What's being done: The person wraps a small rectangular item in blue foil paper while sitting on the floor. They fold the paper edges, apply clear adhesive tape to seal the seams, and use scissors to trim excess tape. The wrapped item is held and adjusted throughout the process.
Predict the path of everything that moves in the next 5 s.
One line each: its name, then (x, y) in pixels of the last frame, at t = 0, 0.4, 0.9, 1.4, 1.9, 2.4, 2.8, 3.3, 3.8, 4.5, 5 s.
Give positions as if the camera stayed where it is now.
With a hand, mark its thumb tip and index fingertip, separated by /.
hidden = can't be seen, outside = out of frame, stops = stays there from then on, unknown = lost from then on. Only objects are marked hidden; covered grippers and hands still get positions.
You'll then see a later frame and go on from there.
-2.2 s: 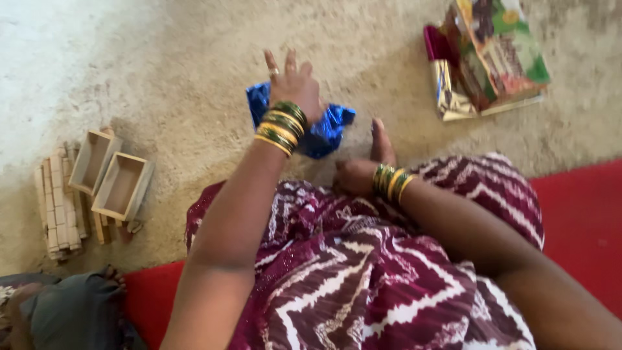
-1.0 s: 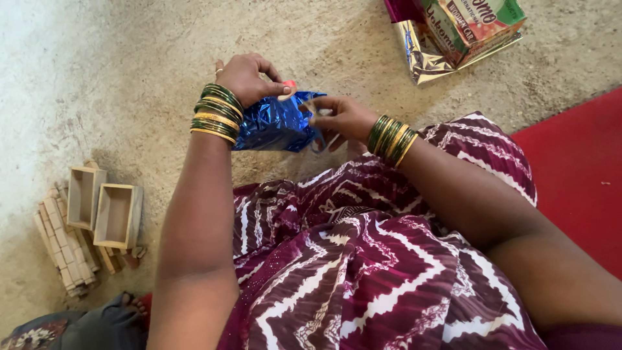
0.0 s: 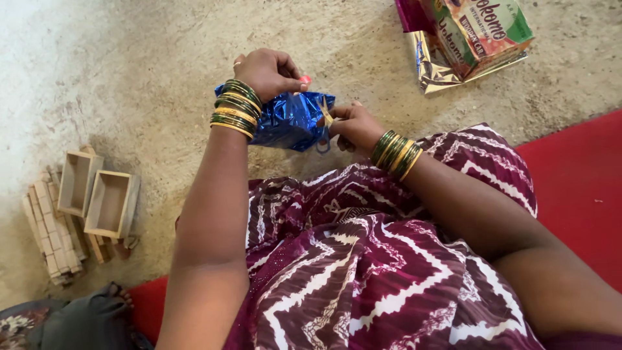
small blue-handled scissors: (325, 126) (326, 126) (332, 132) (337, 138) (342, 144) (327, 144) (333, 130) (322, 115) (314, 111) (309, 107) (309, 105)
small clear tape roll with red core: (303, 83) (305, 81) (310, 80) (319, 72) (320, 72) (316, 75) (316, 75) (314, 75) (313, 75) (311, 78) (308, 75)
left hand: (304, 89)/(295, 84) (307, 87)/(297, 83) (313, 87)/(303, 79) (321, 79)/(311, 73) (321, 80)/(313, 74) (318, 81)/(307, 76) (316, 81)/(305, 77) (316, 79)/(304, 77) (316, 80)/(303, 75) (312, 81)/(300, 76) (311, 80)/(299, 78)
right hand: (327, 131)/(316, 124) (330, 126)/(320, 122) (340, 149)/(329, 149) (350, 168)/(342, 169) (359, 134)/(332, 128) (338, 159)/(324, 138) (332, 136)/(325, 129) (326, 113)/(321, 122) (317, 112)/(311, 117) (310, 107)/(304, 112) (302, 105)/(303, 113)

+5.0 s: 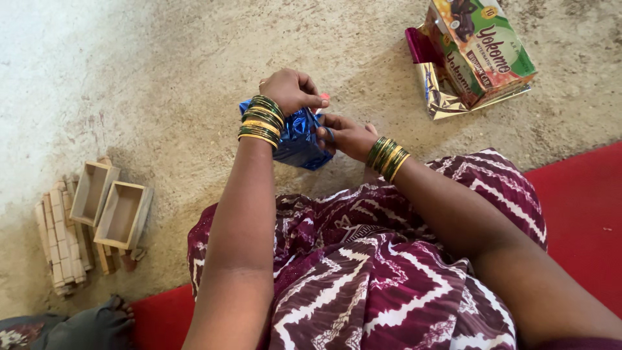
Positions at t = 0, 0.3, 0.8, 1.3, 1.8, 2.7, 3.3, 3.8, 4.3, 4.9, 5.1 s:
box wrapped in blue foil: (298, 138) (298, 138) (298, 138) (284, 129) (279, 126) (300, 129) (283, 4) (264, 85) (265, 112) (255, 131) (266, 143)
small blue-handled scissors: (323, 127) (347, 140) (390, 140) (391, 130) stops
small clear tape roll with red core: (323, 99) (324, 94) (305, 57) (245, 106) (266, 105) (295, 96) (267, 132) hidden hidden hidden hidden
left hand: (325, 104)/(313, 102) (327, 98)/(315, 97) (301, 60)/(297, 61) (244, 109)/(245, 115) (263, 112)/(268, 115) (282, 102)/(292, 99) (257, 121)/(264, 119) (320, 120)/(309, 103) (261, 111)/(276, 96) (235, 150)/(253, 132) (253, 137)/(266, 114)
right hand: (316, 127)/(315, 134) (347, 149)/(353, 135) (388, 126)/(390, 124) (319, 128)/(318, 99) (323, 108)/(319, 71) (340, 149)/(293, 82) outside (390, 103)/(375, 92) (365, 166)/(394, 85) (365, 160)/(356, 114) (357, 177)/(333, 122)

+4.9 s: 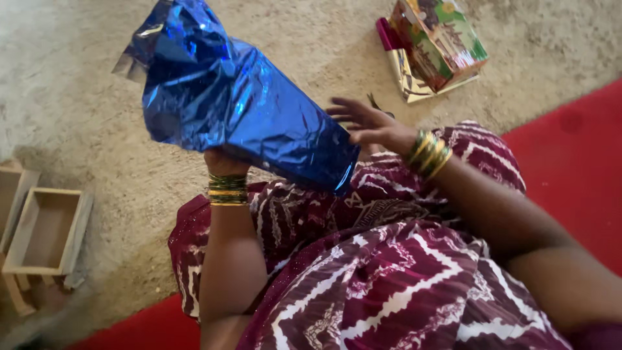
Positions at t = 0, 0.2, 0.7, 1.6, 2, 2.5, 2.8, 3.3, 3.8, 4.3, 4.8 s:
box wrapped in blue foil: (248, 107) (259, 121) (312, 58) (295, 69) (355, 72) (339, 67) (247, 62) (324, 81) (320, 92) (321, 106) (310, 107)
small clear tape roll with red core: hidden hidden (260, 110) hidden hidden (296, 114) (291, 113) (283, 112) (277, 122) (279, 142) (257, 146)
left hand: (205, 139)/(225, 119) (226, 124)/(238, 100) (302, 119)/(247, 52) (320, 116)/(262, 81) (345, 129)/(300, 76) (329, 119)/(286, 74) (264, 100)/(232, 61) (307, 111)/(275, 66) (307, 126)/(251, 74) (320, 148)/(260, 99) (266, 134)/(217, 110)
right hand: (353, 141)/(334, 99) (344, 159)/(312, 108) (348, 122)/(338, 73) (334, 62)/(338, 53) (363, 45)/outside outside (358, 127)/(342, 45) (339, 133)/(337, 87) (351, 143)/(361, 41) (359, 153)/(333, 86) (403, 89)/(404, 50)

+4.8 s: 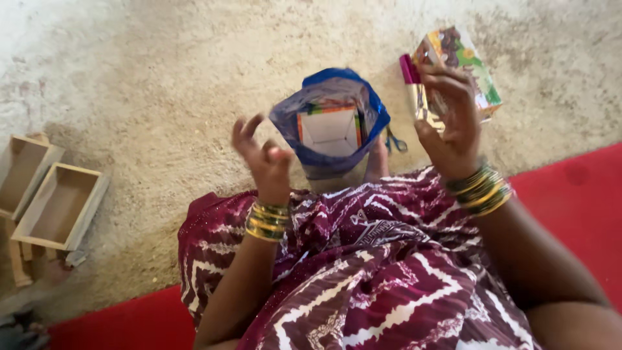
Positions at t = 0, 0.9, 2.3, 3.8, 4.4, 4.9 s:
box wrapped in blue foil: (330, 124) (339, 126) (341, 135) (340, 119) stops
left hand: (287, 144)/(244, 115) (317, 155)/(323, 132) (351, 182)/(342, 150) (331, 165)/(339, 141) (346, 172)/(335, 119) (347, 154)/(331, 116)
right hand: (421, 119)/(427, 85) (373, 148)/(359, 127) (376, 131)/(353, 119) (390, 146)/(361, 119) (358, 162)/(357, 140) (356, 155)/(356, 138)

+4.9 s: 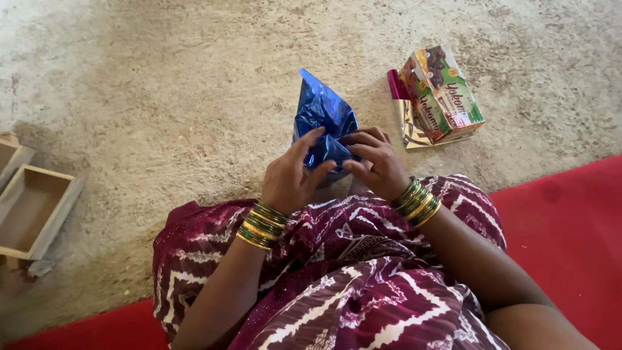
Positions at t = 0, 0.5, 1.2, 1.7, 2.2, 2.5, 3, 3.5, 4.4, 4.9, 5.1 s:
box wrapped in blue foil: (325, 132) (320, 136) (321, 134) (327, 133) (326, 146) stops
left hand: (334, 166)/(318, 127) (313, 137)/(311, 135) (320, 169)/(318, 146) (328, 171)/(329, 151) (327, 168)/(323, 154) (325, 168)/(323, 155) (324, 168)/(322, 153) (323, 168)/(324, 152) (324, 165)/(325, 149) (310, 149)/(310, 129) (311, 150)/(320, 131)
right hand: (343, 166)/(343, 150) (326, 157)/(324, 140) (331, 171)/(328, 141) (327, 140)/(308, 88) (340, 133)/(314, 128) (345, 156)/(324, 136) (335, 152)/(330, 138) (331, 151)/(331, 143) (334, 146)/(329, 139) (337, 155)/(328, 136) (337, 156)/(328, 142)

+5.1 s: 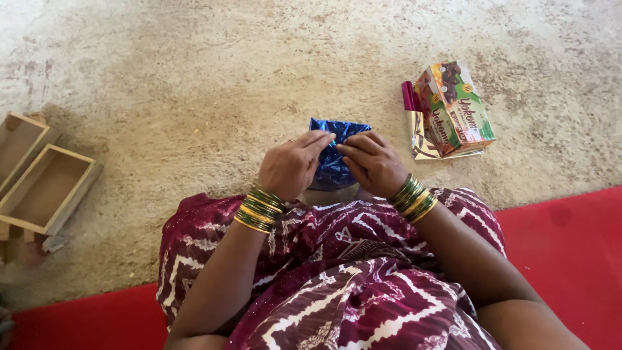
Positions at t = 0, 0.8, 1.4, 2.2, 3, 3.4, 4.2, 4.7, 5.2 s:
small clear tape roll with red core: hidden hidden (316, 141) (339, 146) (334, 153) (330, 153) (331, 157) (329, 150) (338, 138)
left hand: (322, 153)/(332, 135) (329, 151)/(324, 148) (307, 134)/(308, 104) (320, 139)/(317, 111) (313, 148)/(318, 153) (313, 153)/(315, 156) (318, 157)/(316, 158) (319, 146)/(315, 148) (325, 127)/(323, 136)
right hand: (346, 161)/(339, 146) (350, 156)/(345, 132) (341, 150)/(344, 131) (333, 163)/(341, 130) (337, 164)/(335, 135) (334, 162)/(333, 138) (329, 166)/(333, 141) (336, 158)/(335, 145) (348, 150)/(351, 139)

